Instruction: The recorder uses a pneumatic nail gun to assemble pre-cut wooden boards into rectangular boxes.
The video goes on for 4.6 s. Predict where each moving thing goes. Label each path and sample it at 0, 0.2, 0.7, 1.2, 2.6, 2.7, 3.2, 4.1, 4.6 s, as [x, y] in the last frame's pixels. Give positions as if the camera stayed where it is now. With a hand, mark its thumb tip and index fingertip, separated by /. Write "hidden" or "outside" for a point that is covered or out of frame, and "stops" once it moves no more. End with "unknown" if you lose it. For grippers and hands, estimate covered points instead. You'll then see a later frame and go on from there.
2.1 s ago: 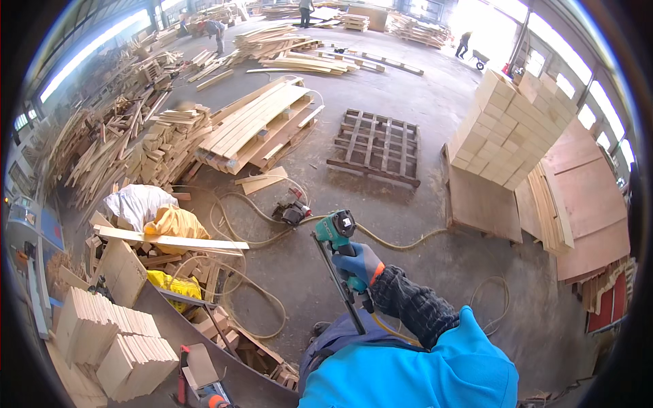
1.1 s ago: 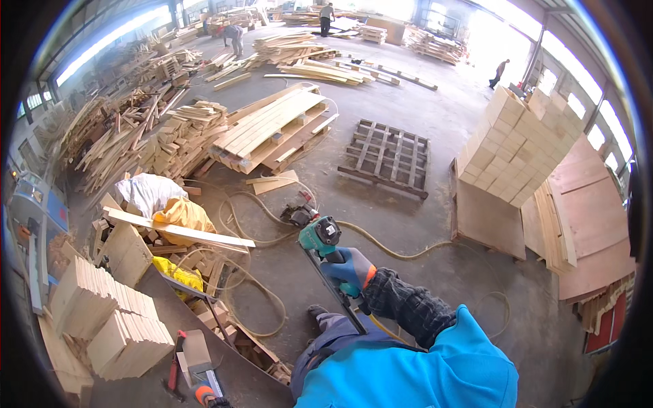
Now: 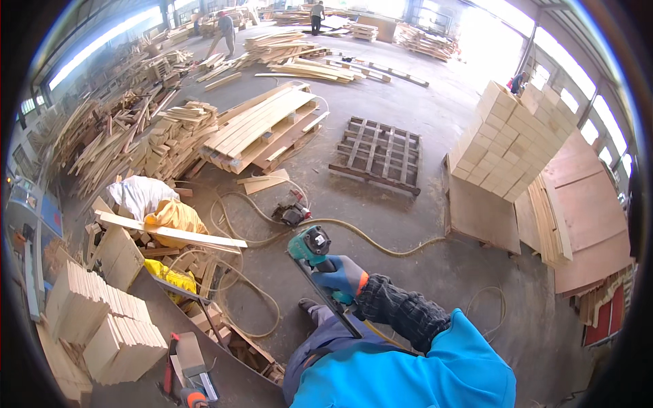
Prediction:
teal pneumatic nail gun: [317, 264] [315, 259] [314, 263] [310, 263] [306, 265] [290, 255] [275, 268] stops
strip of nails: hidden hidden hidden [207, 403] [165, 388] [163, 381] [222, 300] hidden hidden
left hand: [179, 371]/[175, 371] [186, 374]/[182, 374] [203, 394]/[200, 393] [211, 401]/[205, 400] [169, 387]/[173, 386] [162, 382]/[169, 379] [223, 307]/[230, 295] [242, 288]/[238, 275] [245, 273]/[246, 276]
right hand: [316, 276]/[318, 276] [313, 272]/[315, 273] [310, 275]/[311, 274] [310, 272]/[311, 272] [311, 265]/[311, 272] [297, 255]/[296, 267] [289, 264]/[262, 263] [289, 268]/[254, 271] [287, 263]/[264, 268]

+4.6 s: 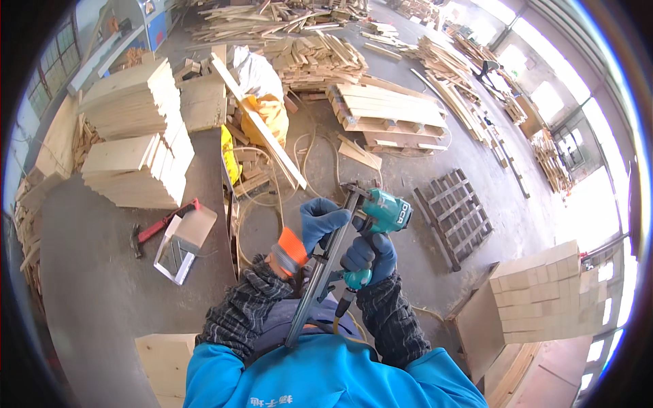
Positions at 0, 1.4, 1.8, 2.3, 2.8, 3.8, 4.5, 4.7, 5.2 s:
teal pneumatic nail gun: [364, 231] [375, 234] [356, 240] [353, 244] [324, 277] [211, 383] [210, 378] stops
rectangular wooden box: [166, 367] [166, 367] [166, 367] [166, 367] [183, 386] [186, 380] stops
left hand: [347, 213]/[340, 215] [323, 283]/[313, 256] [295, 259]/[295, 240] [244, 347]/[229, 343] [213, 396]/[190, 398] [211, 389]/[188, 385] stops
right hand: [384, 235]/[360, 222] [389, 238]/[372, 221] [370, 240]/[349, 229] [349, 246]/[351, 247] [321, 282]/[326, 282] [221, 394]/[219, 382] [219, 389]/[215, 377] stops

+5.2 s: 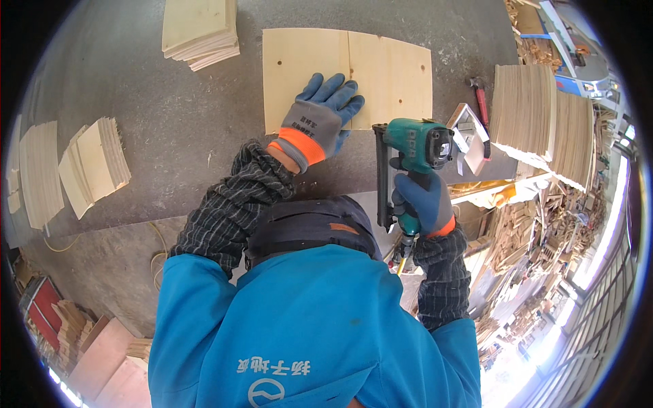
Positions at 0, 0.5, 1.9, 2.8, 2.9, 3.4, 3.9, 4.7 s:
teal pneumatic nail gun: [412, 167] [425, 168] [440, 170] [461, 182] [463, 186] [441, 185] [403, 144] [399, 142]
rectangular wooden box: [348, 81] [349, 81] hidden hidden [350, 81] [355, 67] [343, 66] [337, 66]
right hand: [402, 179]/[395, 163] [417, 175]/[411, 165] [434, 174]/[428, 166] [458, 187]/[451, 171] [463, 191]/[456, 175] [436, 194]/[429, 174] [395, 156]/[389, 140] [390, 154]/[383, 146]

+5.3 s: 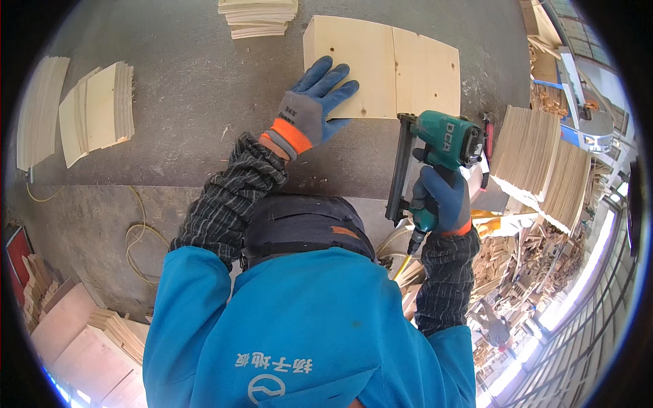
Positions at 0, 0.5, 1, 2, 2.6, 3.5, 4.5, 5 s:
teal pneumatic nail gun: [434, 160] [402, 155] [398, 155] [438, 203] [426, 215] [414, 235] [439, 186] [430, 178]
rectangular wooden box: [384, 70] [383, 69] [382, 68] [393, 91] [421, 74] [413, 75] [396, 80] [400, 80]
left hand: [345, 115]/[359, 85] [345, 115]/[359, 84] [345, 115]/[359, 83] [325, 121]/[352, 91] [420, 55]/[431, 34] [411, 147]/[424, 137] stops
right hand: [426, 168]/[418, 156] [394, 166]/[385, 154] [390, 164]/[382, 153] [427, 198]/[429, 200] [412, 219]/[418, 215] [399, 241]/[404, 235] [381, 142]/[402, 135] [411, 185]/[437, 181]

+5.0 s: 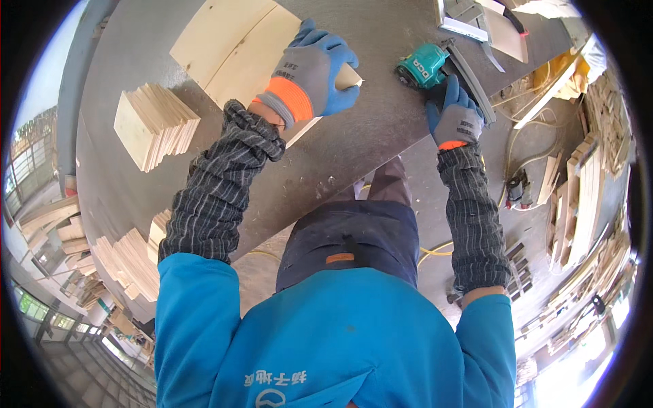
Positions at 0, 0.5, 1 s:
teal pneumatic nail gun: [444, 80] [461, 71] [434, 108]
left hand: [352, 82]/[352, 63] [350, 83]/[347, 64] [340, 49]/[355, 30]
right hand: [435, 104]/[457, 75] [452, 87]/[459, 81] [434, 142]/[431, 128]

